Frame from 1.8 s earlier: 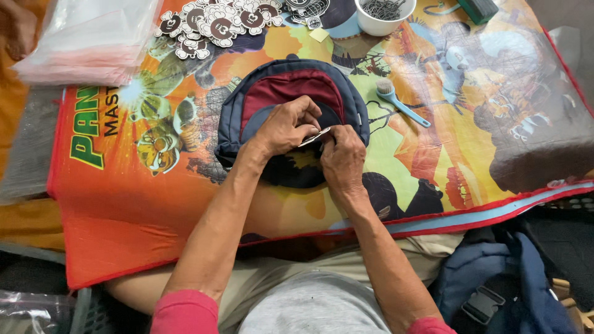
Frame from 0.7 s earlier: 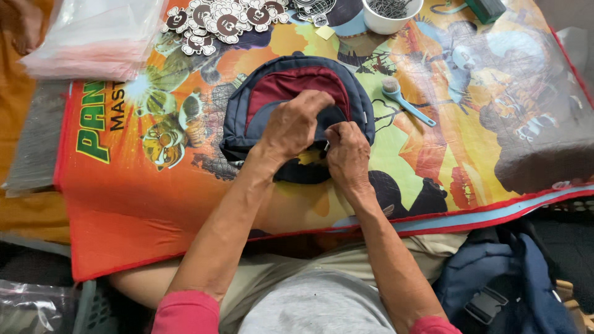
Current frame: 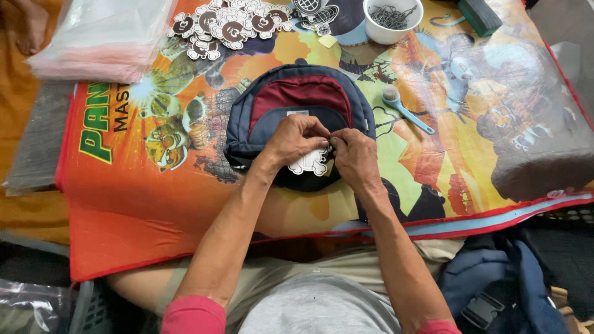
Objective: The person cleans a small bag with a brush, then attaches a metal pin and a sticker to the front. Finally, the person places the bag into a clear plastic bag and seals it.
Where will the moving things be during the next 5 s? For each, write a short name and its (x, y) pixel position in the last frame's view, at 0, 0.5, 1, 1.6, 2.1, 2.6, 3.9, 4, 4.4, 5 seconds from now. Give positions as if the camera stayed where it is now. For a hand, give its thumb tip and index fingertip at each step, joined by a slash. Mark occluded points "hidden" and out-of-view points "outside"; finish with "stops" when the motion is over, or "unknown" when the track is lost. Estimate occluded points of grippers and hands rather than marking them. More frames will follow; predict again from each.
bear-shaped paper tag: (309, 161) (312, 158) (312, 158) (309, 150) (318, 136) (319, 136) (319, 140) (319, 140) (320, 143) (323, 152)
left hand: (329, 143)/(333, 133) (327, 142)/(333, 134) (326, 141)/(331, 134) (314, 146)/(320, 120) (326, 134)/(328, 130) (326, 135)/(328, 132) (327, 138)/(329, 136) (328, 138)/(330, 136) (327, 143)/(330, 141) (327, 139)/(331, 144)
right hand: (333, 136)/(331, 135) (334, 143)/(332, 139) (329, 147)/(330, 144) (332, 144)/(330, 144) (335, 142)/(332, 142) (334, 141)/(331, 142) (332, 140)/(331, 142) (333, 140)/(331, 142) (335, 142)/(332, 143) (335, 146)/(333, 146)

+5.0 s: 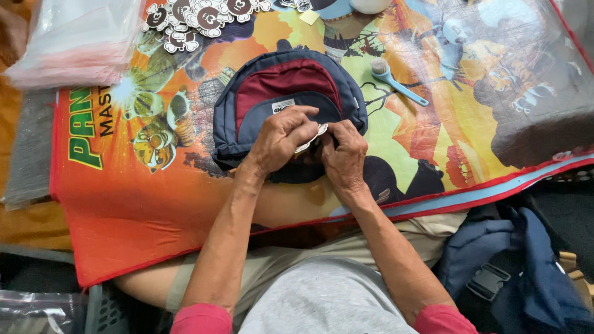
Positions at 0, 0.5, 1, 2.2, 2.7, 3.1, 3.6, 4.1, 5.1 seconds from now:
bear-shaped paper tag: (311, 138) (316, 135) (317, 144) (318, 127) (318, 126) (317, 128) (317, 130) (318, 127) (317, 133)
left hand: (313, 124)/(318, 129) (318, 123)/(315, 107) (321, 125)/(321, 118) (321, 140)/(326, 104) (323, 134)/(320, 100) (321, 133)/(322, 107) (320, 132)/(320, 111) (318, 130)/(319, 118) (318, 125)/(325, 111)
right hand: (324, 130)/(322, 131) (326, 129)/(321, 131) (332, 127)/(328, 124) (330, 137)/(324, 131) (331, 141)/(329, 134) (331, 133)/(327, 129) (332, 131)/(328, 126) (328, 137)/(338, 130) (327, 134)/(340, 129)

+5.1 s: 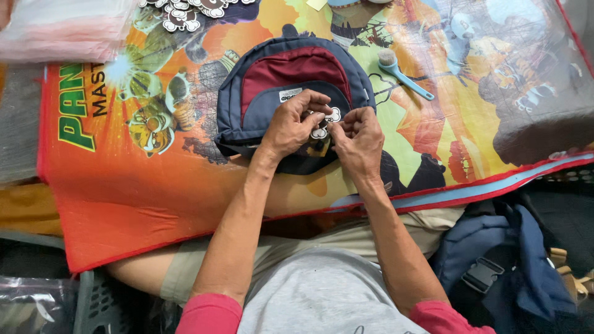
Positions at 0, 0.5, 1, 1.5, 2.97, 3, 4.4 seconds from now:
left hand: (324, 114)/(332, 99) (327, 118)/(338, 102) (323, 115)/(333, 102) (327, 115)/(332, 101) (326, 110)/(327, 104) (326, 110)/(327, 104) (334, 139)/(327, 112)
right hand: (334, 124)/(346, 119) (333, 122)/(345, 116) (332, 123)/(331, 119) (332, 126)/(331, 122) (349, 136)/(341, 138) (348, 137)/(341, 138) (331, 116)/(329, 118)

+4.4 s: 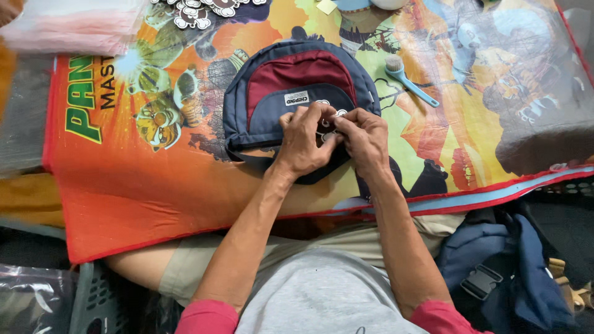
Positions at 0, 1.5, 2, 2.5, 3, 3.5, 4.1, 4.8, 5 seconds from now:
bear-shaped paper tag: (328, 122) (331, 114) (335, 115) (336, 116) (336, 115) (336, 113) (336, 113) (335, 115) (332, 116)
left hand: (340, 142)/(335, 116) (340, 133)/(338, 127) (341, 132)/(339, 127) (341, 130)/(338, 126) (342, 130)/(341, 126) (343, 130)/(342, 126) (343, 131)/(341, 126) (340, 131)/(338, 122) (337, 139)/(335, 123)
right hand: (337, 120)/(336, 122) (346, 119)/(346, 115) (357, 130)/(354, 122) (344, 139)/(348, 131) (358, 135)/(342, 139) (348, 136)/(344, 138) (348, 125)/(345, 124) (347, 131)/(347, 129) (344, 130)/(344, 129)

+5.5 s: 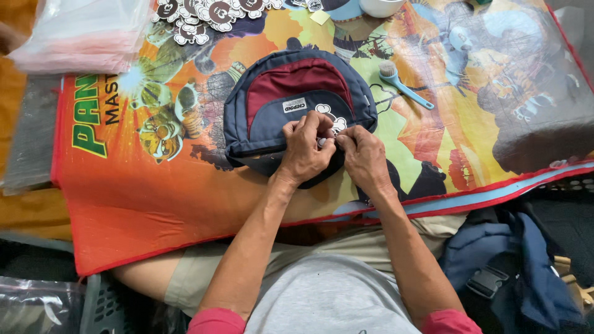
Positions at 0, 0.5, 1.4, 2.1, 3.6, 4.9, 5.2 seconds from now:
bear-shaped paper tag: (330, 123) (330, 122) (324, 125) (317, 121) stops
oval globe sticker: hidden hidden hidden hidden outside (277, 100) (277, 100)
navy and maroon small bag: (300, 105) (301, 104) (299, 104) (292, 97) (294, 90) (291, 97) (292, 99)
left hand: (331, 138)/(331, 126) (331, 128)/(326, 120) (322, 121)/(312, 109) (261, 117)/(239, 102) (264, 114)/(236, 100) (263, 121)/(235, 101) (260, 117)/(237, 92)
right hand: (342, 134)/(339, 136) (342, 133)/(341, 137) (332, 130)/(347, 115) (323, 119)/(346, 100) outside (304, 85)/(302, 73) (340, 87)/(348, 68)

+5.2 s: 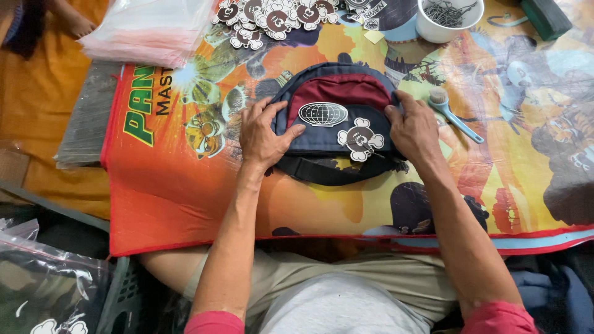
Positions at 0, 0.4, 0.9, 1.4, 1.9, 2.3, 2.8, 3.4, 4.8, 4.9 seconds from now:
oval globe sticker: (323, 114) (323, 114) (336, 116) (331, 126) (330, 120) (327, 118) (326, 120) (315, 130) stops
clear plastic bag: hidden hidden hidden hidden hidden hidden hidden (143, 15) (172, 77) (186, 93)
left hand: (304, 128)/(286, 102) (303, 128)/(285, 103) (338, 129)/(339, 105) (326, 91)/(312, 93) (320, 132)/(314, 116) (318, 129)/(313, 112) (314, 124)/(318, 108) (201, 59)/(173, 21) (169, 41)/(185, 49) (148, 48)/(176, 56)
right hand: (387, 109)/(398, 91) (388, 110)/(397, 93) (388, 110)/(399, 93) (388, 111)/(400, 95) (388, 110)/(400, 95) (388, 112)/(398, 96) (388, 114)/(393, 96) (325, 57)/(325, 43) (236, 94)/(229, 79) (264, 99)/(255, 97)

